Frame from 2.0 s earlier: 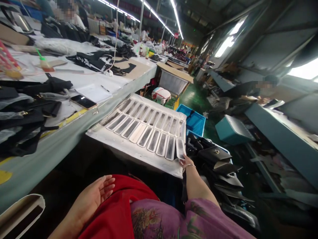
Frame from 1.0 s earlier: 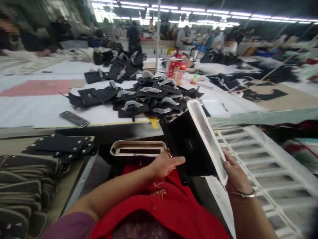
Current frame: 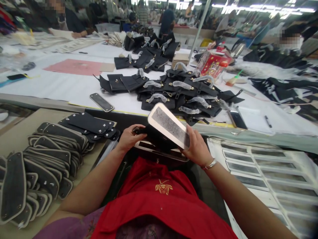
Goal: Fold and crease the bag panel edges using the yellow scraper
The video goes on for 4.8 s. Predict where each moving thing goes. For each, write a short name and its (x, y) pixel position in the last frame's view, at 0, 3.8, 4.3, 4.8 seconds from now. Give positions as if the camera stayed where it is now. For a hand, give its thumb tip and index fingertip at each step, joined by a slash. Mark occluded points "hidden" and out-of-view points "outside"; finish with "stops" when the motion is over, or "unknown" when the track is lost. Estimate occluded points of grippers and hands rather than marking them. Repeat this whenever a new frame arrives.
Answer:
black bag lining with white-rimmed grey base: (166, 129) (164, 149) (161, 150) (161, 148)
black handbag shell with wrapped handle: (160, 155) (168, 160) (157, 160) (159, 159)
left hand: (146, 135)/(143, 127) (141, 137)/(146, 142) (142, 138)/(141, 142) (141, 137)/(134, 143)

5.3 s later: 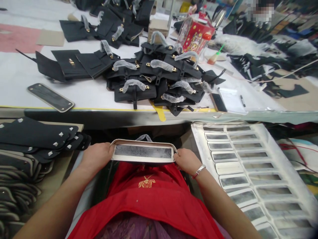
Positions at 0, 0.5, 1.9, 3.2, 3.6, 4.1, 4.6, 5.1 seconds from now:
black handbag shell with wrapped handle: (144, 159) (147, 159) (148, 159) (148, 157) (145, 158) (138, 157) stops
left hand: (115, 145)/(109, 152) (114, 142)/(111, 153) (113, 147)/(110, 153) (118, 144)/(109, 153) (124, 150)/(115, 154) (158, 169)/(165, 159) (159, 170)/(165, 158) (161, 171)/(165, 159)

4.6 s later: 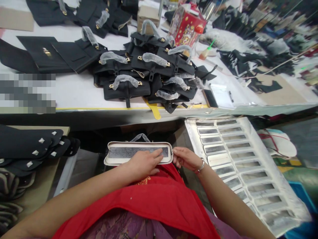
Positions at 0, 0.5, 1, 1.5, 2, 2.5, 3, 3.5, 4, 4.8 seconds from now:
black bag lining with white-rimmed grey base: (135, 153) (135, 152) (138, 155) (142, 153) (144, 154) (147, 155) (149, 156) (144, 155) (137, 155) (139, 155)
black handbag shell with wrapped handle: (135, 158) (135, 158) (138, 161) (142, 158) (145, 160) (147, 162) (147, 161) (144, 160) (137, 160) (139, 163)
left hand: (158, 171)/(163, 158) (160, 172)/(163, 158) (99, 145)/(98, 142) (110, 149)/(107, 145) (140, 145)/(144, 136) (149, 149)/(152, 149) (149, 150)/(153, 147) unknown
right hand: (173, 150)/(173, 156) (166, 150)/(173, 155) (168, 154)/(173, 157) (163, 150)/(172, 155) (167, 143)/(165, 137) (163, 147)/(161, 147) (161, 145)/(162, 147) (151, 146)/(154, 143) (134, 146)/(138, 143) (141, 145)/(145, 145)

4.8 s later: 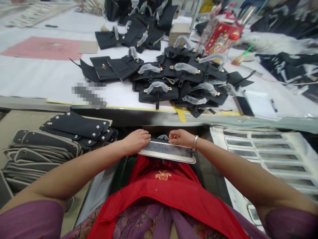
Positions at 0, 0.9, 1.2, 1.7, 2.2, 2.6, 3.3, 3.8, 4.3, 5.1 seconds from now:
black bag lining with white-rimmed grey base: (166, 150) (167, 150) (165, 149) (164, 146) (165, 144) (164, 143) (162, 141) (163, 144) (167, 145) (168, 146)
black handbag shell with wrapped handle: (166, 157) (166, 157) (165, 157) (164, 153) (165, 151) (164, 150) (162, 149) (163, 151) (167, 152) (167, 156)
left hand: (146, 143)/(149, 142) (177, 159)/(174, 160) (174, 157)/(172, 158) (174, 153)/(171, 154) (161, 149)/(157, 152) (160, 147)/(158, 149) (144, 145)/(143, 146) (143, 144)/(143, 147) (146, 146)/(147, 147) (148, 147)/(147, 150)
right hand: (169, 142)/(172, 142) (188, 162)/(191, 158) (185, 161)/(191, 172) (177, 155)/(173, 162) (170, 150)/(167, 158) (160, 149)/(157, 156) (149, 148)/(143, 154) (148, 148)/(143, 155) (172, 153)/(168, 158) (177, 154)/(173, 161)

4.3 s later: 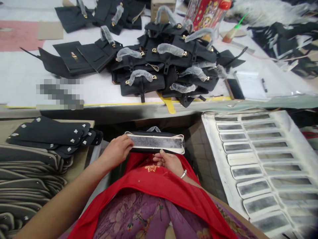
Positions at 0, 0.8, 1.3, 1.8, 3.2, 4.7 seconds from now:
black bag lining with white-rimmed grey base: (155, 142) (156, 144) (158, 146) (157, 147) (166, 149) (165, 150)
black handbag shell with wrapped handle: (155, 150) (155, 154) (158, 156) (157, 156) (166, 158) (162, 159)
yellow plastic scraper: (169, 106) (169, 106) (170, 103) hidden (190, 147) (179, 131)
left hand: (132, 146)/(133, 147) (134, 148)/(133, 150) (137, 150)/(136, 154) (170, 162)/(170, 139) (188, 131)/(185, 141) (166, 146)/(165, 137)
right hand: (161, 150)/(156, 156) (166, 150)/(162, 159) (172, 115)/(174, 114) unknown

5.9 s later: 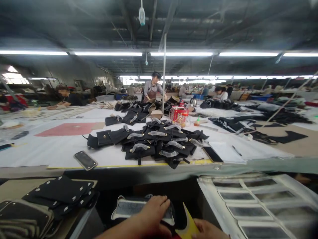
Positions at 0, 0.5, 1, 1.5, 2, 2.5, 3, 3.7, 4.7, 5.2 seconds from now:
black bag lining with white-rimmed grey base: (139, 209) (140, 206) (139, 203) (138, 203) (139, 203) (143, 206) (137, 205) (136, 203) (136, 207) (137, 205)
black handbag shell with wrapped handle: (137, 218) (136, 215) (133, 212) (134, 210) (135, 208) (139, 214) (135, 216) (134, 213) (134, 215) (137, 218)
yellow plastic scraper: hidden (192, 232) (180, 225) (177, 225) (171, 225) (177, 226) (198, 212) (171, 193) (150, 192) (140, 192)
left hand: (170, 230)/(170, 198) (170, 225)/(170, 193) (165, 220)/(169, 191) (162, 218)/(169, 194) (168, 205)/(165, 187) (177, 206)/(171, 204) (163, 214)/(163, 197) (163, 226)/(164, 200) (162, 226)/(159, 197) (107, 192)/(121, 192)

